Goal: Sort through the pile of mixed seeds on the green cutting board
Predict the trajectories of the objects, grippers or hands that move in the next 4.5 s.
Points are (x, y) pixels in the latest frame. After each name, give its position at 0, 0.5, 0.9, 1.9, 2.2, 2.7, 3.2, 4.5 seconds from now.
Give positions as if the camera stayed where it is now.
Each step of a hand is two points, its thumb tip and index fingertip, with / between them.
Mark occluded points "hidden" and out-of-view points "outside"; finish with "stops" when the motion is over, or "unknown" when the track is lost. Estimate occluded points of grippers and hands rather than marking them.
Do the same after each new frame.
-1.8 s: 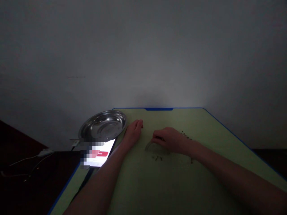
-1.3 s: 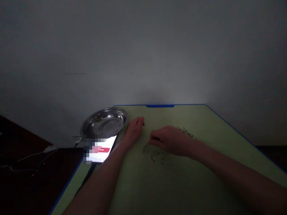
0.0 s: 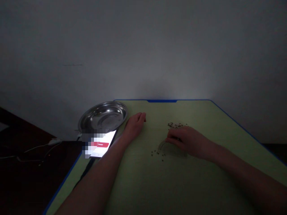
clear plastic protractor: (172, 149) (166, 149) (174, 141) (185, 143) (170, 157) (195, 171) (199, 151) (198, 152)
pile of mixed seeds: (178, 126) (178, 126) (178, 126) (181, 132) (180, 132) (180, 132) (184, 131) (184, 132)
right hand: (167, 139)/(170, 143) (162, 138)/(165, 142) (169, 132)/(172, 136) (181, 133)/(187, 140) (167, 145)/(173, 153) (188, 159)/(197, 169) (196, 138)/(204, 148) (193, 142)/(203, 152)

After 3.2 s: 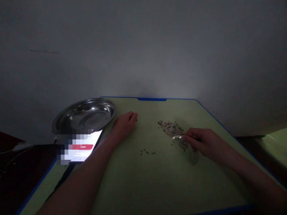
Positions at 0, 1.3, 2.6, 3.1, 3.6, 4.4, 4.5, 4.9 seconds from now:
clear plastic protractor: (186, 148) (185, 149) (173, 133) (197, 156) (177, 132) (166, 126) (166, 126) (157, 122)
right hand: (184, 136)/(190, 145) (181, 140)/(190, 149) (169, 121)/(171, 126) (192, 151)/(192, 156) (174, 127)/(173, 130) (165, 121)/(163, 119) (167, 121)/(164, 119) (159, 118)/(156, 115)

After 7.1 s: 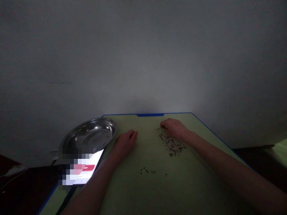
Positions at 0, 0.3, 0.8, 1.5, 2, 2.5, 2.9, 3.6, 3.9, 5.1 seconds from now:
clear plastic protractor: (163, 129) (168, 132) (167, 130) (163, 126) (162, 137) (165, 137) (180, 137) (176, 147) (178, 147) (175, 148)
right hand: (164, 128)/(162, 129) (171, 132)/(167, 133) (170, 130)/(167, 131) (165, 126)/(161, 125) (160, 132)/(161, 130) (163, 131)/(164, 129) (180, 133)/(177, 134) (178, 146)/(174, 149) (179, 146)/(176, 150) (173, 142)/(171, 144)

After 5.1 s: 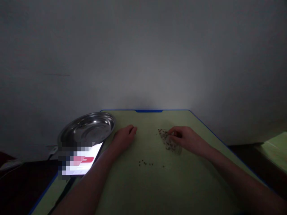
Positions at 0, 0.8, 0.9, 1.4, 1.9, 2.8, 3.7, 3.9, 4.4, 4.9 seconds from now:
clear plastic protractor: (172, 143) (149, 163) (151, 171) (161, 203) outside (157, 197) outside (172, 197) (185, 125) (187, 132)
small group of dark seeds: (146, 164) (150, 171) (151, 180) outside hidden hidden hidden hidden hidden hidden
right hand: (170, 137)/(168, 139) (143, 159)/(140, 161) (145, 166)/(143, 168) (152, 195)/(150, 198) (158, 214)/outside (150, 189)/(148, 193) (164, 210)/(165, 214) (164, 188)/(167, 193) (184, 119)/(187, 124) (185, 127)/(190, 133)

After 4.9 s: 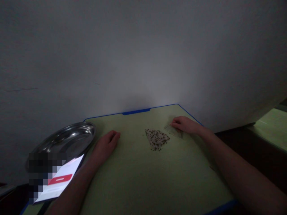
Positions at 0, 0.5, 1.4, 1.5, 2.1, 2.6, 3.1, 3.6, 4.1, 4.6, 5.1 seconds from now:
clear plastic protractor: (174, 129) (173, 124) (165, 135) (166, 136) (159, 151) (176, 138) (169, 158) (160, 161) (160, 167) (166, 158) (190, 173)
right hand: (171, 125)/(176, 129) (174, 120)/(171, 122) (165, 132)/(163, 134) (165, 133)/(163, 135) (156, 147)/(156, 150) (172, 137)/(175, 138) (169, 154)/(174, 154) (154, 158)/(160, 160) (156, 160)/(162, 163) (164, 157)/(170, 159) (186, 169)/(188, 170)

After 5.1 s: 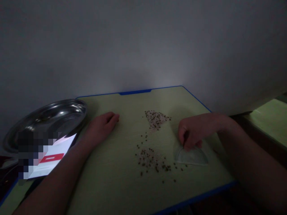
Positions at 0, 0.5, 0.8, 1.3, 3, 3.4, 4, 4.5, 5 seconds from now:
clear plastic protractor: (191, 155) (188, 176) (180, 180) (168, 188) (158, 168) (157, 168) (149, 177) (148, 207) (147, 212)
right hand: (188, 152)/(190, 153) (185, 167)/(189, 168) (179, 169)/(185, 170) (168, 176)/(175, 178) (153, 161)/(158, 162) (152, 161)/(156, 163) (145, 171)/(145, 172) (140, 203)/(149, 207) (144, 209)/(146, 214)

